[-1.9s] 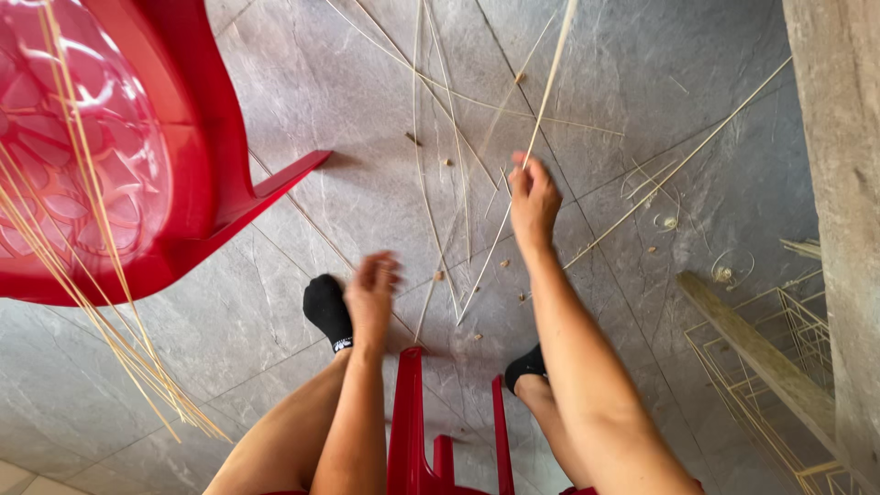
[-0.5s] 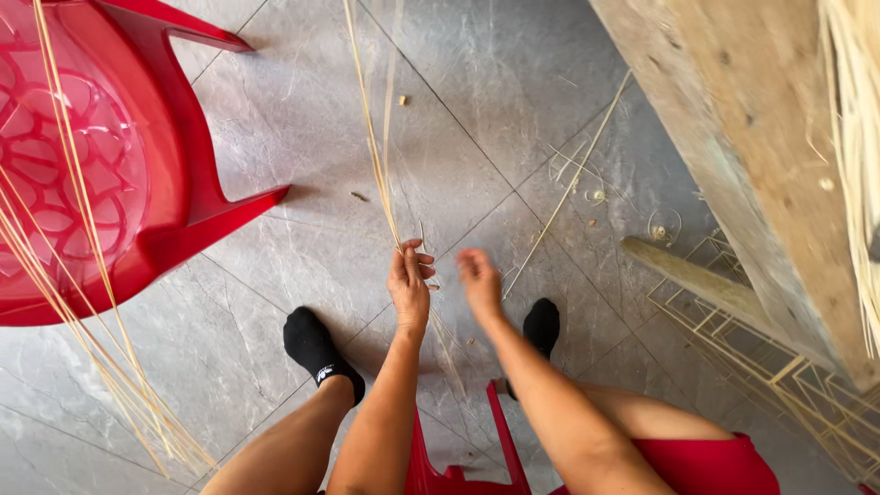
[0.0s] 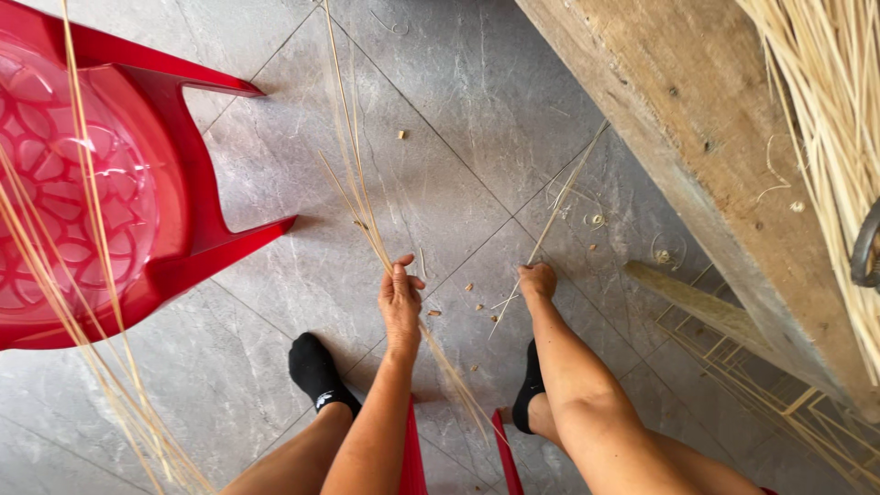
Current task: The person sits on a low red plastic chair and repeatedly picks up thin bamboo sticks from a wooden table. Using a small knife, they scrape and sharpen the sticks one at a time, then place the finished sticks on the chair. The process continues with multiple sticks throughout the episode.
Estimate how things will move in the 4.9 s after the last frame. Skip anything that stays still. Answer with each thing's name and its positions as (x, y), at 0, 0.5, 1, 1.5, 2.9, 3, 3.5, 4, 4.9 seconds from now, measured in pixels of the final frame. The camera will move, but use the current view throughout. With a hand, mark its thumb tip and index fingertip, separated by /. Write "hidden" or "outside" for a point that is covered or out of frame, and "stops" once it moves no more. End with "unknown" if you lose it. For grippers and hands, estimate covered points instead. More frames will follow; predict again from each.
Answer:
small bunch of thin bamboo sticks: (363, 206) (401, 199) (324, 404) outside outside outside (629, 415) outside outside
single long bamboo stick: (550, 223) (413, 158) hidden hidden hidden hidden hidden hidden hidden
left hand: (398, 264)/(411, 256) (414, 271)/(424, 254) outside/(403, 494) outside outside/(516, 474) (490, 457)/(490, 430) (466, 431)/(456, 412) outside outside
right hand: (518, 255)/(523, 262) (431, 362)/(422, 360) outside/(416, 485) outside/(564, 474) outside outside outside outside outside

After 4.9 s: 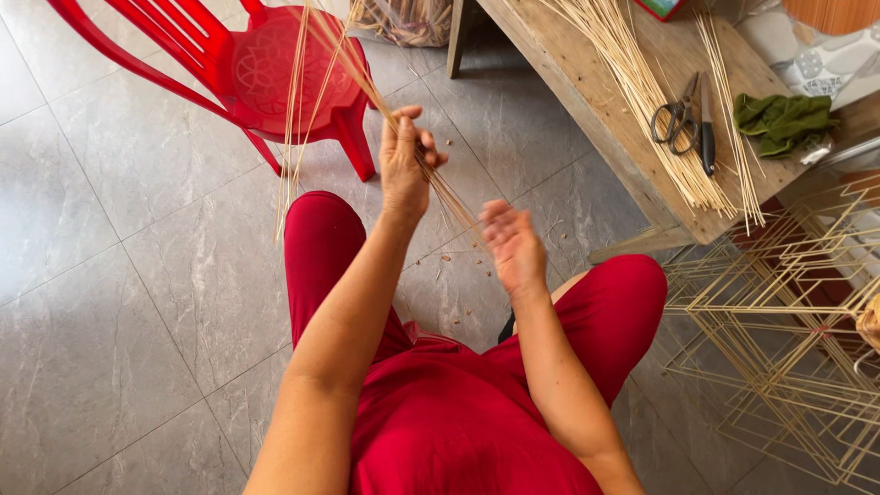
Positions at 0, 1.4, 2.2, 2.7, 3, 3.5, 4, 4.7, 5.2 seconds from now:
small bunch of thin bamboo sticks: (374, 96) (443, 179) (486, 181) (489, 184) (462, 171) (239, 102) (190, 74) (289, 97) (285, 93)
left hand: (403, 117)/(417, 110) (382, 241)/(399, 262) (399, 251)/(413, 275) (407, 252)/(419, 277) (383, 241)/(395, 266) (246, 157)/(273, 160) (205, 103)/(221, 106) (293, 137)/(277, 138) (298, 119)/(271, 129)
right hand: (524, 210)/(495, 206) (810, 207)/(792, 194) (703, 153)/(727, 128) (685, 137)/(664, 139) (752, 141)/(716, 159) (663, 201)/(691, 173) (597, 208)/(593, 196) (581, 199)/(577, 194) (577, 197)/(572, 194)

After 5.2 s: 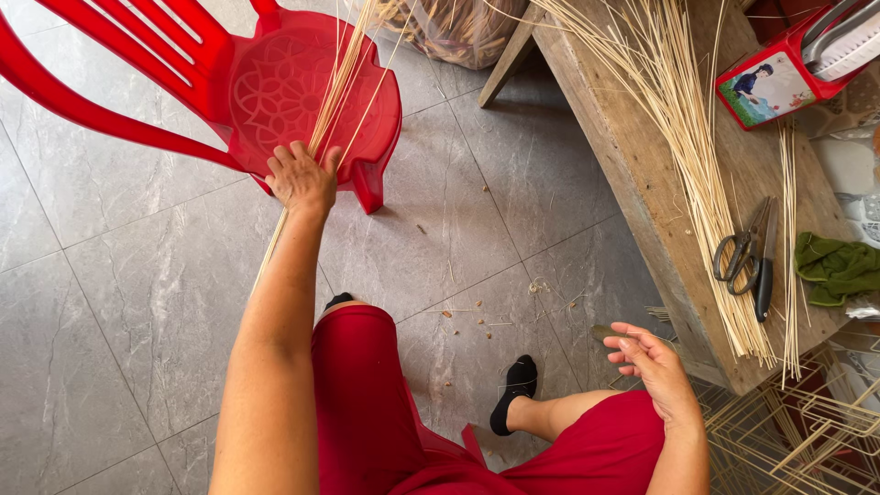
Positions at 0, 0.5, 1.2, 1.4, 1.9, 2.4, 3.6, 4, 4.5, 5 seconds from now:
small bunch of thin bamboo sticks: (327, 121) (282, 83) (130, 49) (144, 43) (52, 79) (327, 133) (326, 179) stops
left hand: (333, 153)/(299, 155) (272, 121)/(267, 129) (142, 131)/(149, 145) (158, 159)/(161, 173) (111, 189)/(133, 157) (326, 201)/(312, 182) (312, 345)/(311, 336) (269, 238)/(266, 240) (290, 256)/(291, 263) (292, 249)/(295, 253)
right hand: (623, 340)/(614, 327) (624, 340)/(614, 327) (623, 345)/(614, 329) (623, 349)/(614, 335) (627, 344)/(619, 329) (629, 337)/(620, 325) (616, 313)/(612, 300) (511, 331)/(503, 320) (425, 262)/(416, 254) (339, 237)/(336, 205)

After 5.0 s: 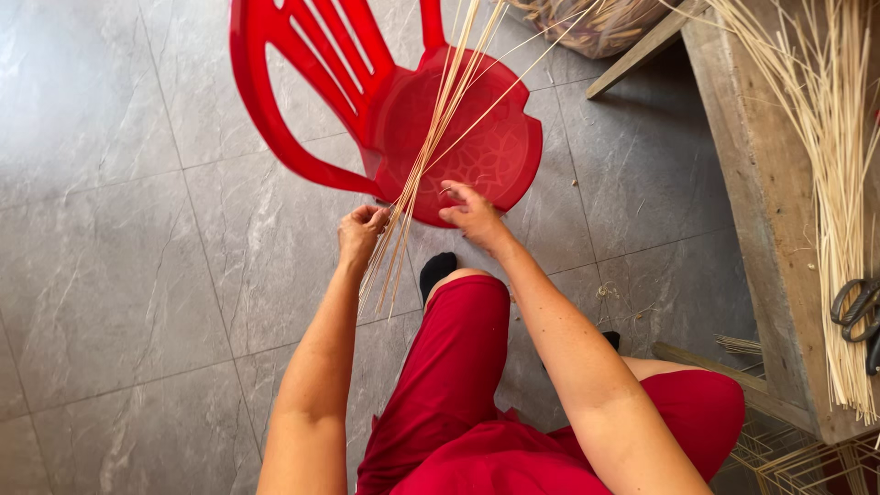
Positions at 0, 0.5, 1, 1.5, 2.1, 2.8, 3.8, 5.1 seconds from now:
black-handled knife: outside outside outside outside outside outside (819, 342) (812, 356)
low red plastic stool: hidden hidden hidden hidden (460, 355) (514, 332) (567, 363) (567, 363)
left hand: (387, 208)/(387, 213) (353, 257)/(352, 262) (364, 288)/(361, 265) outside (594, 124)/(599, 35) (488, 97)/(464, 46) (657, 263)/(658, 247) (710, 260)/(692, 254)
right hand: (441, 210)/(442, 178) (418, 201)/(425, 155) (453, 213)/(456, 188) (544, 341)/(543, 325) (504, 386)/(493, 360) (490, 366)/(473, 342) (802, 350)/(815, 352) (778, 364)/(777, 360)

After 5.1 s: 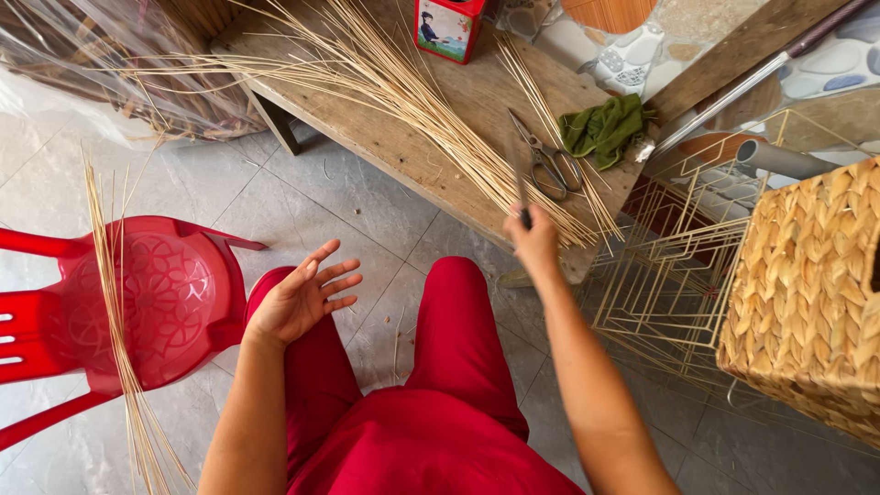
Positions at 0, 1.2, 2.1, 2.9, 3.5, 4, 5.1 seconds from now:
black-handled knife: (521, 193) (428, 273) (449, 146) (429, 141) (467, 144) (490, 129) (615, 153)
large bundle of bamboo sticks: (447, 131) (447, 131) (406, 108) (373, 93) (361, 74) (378, 97) (398, 244)
single thin bamboo stick: hidden hidden hidden hidden hidden (438, 81) (595, 127)
left hand: (311, 260)/(337, 242) (344, 281)/(353, 268) (389, 198)/(395, 193) (410, 148)/(417, 140) (404, 122)/(431, 120) (438, 146)/(432, 172) (435, 145)/(436, 156)
right hand: (511, 219)/(513, 214) (443, 295)/(452, 282) (450, 162)/(467, 146) (439, 162)/(449, 143) (459, 157)/(453, 134) (477, 148)/(479, 146) (593, 156)/(590, 155)

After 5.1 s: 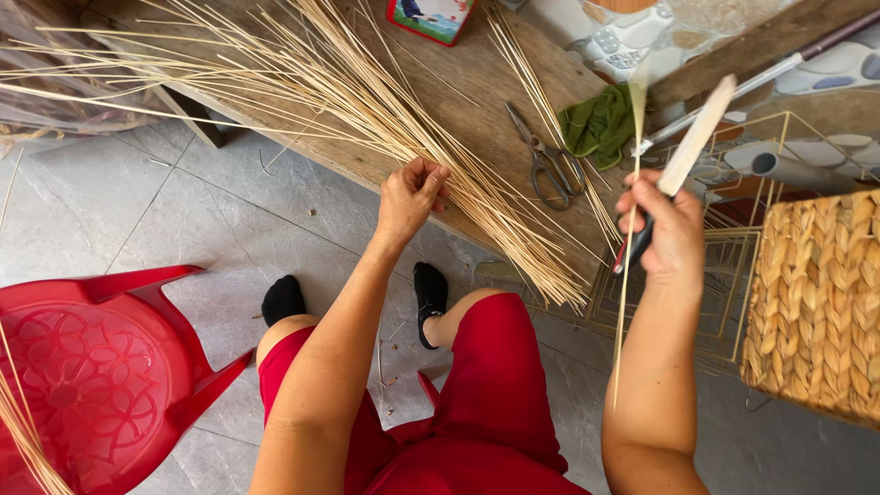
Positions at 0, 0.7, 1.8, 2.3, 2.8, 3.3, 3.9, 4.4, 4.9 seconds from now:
black-handled knife: (670, 186) (547, 320) outside outside outside outside (549, 464) (637, 408) outside
single thin bamboo stick: (638, 151) (520, 317) (515, 398) (531, 437) (523, 439) (482, 483) outside (337, 479) outside
left hand: (446, 172)/(445, 182) (475, 384)/(481, 382) outside outside outside outside outside outside outside
right hand: (638, 184)/(632, 181) (532, 300)/(528, 299) outside/(458, 473) outside outside outside/(483, 480) (542, 448)/(528, 434) (648, 375)/(644, 355) outside/(529, 460)

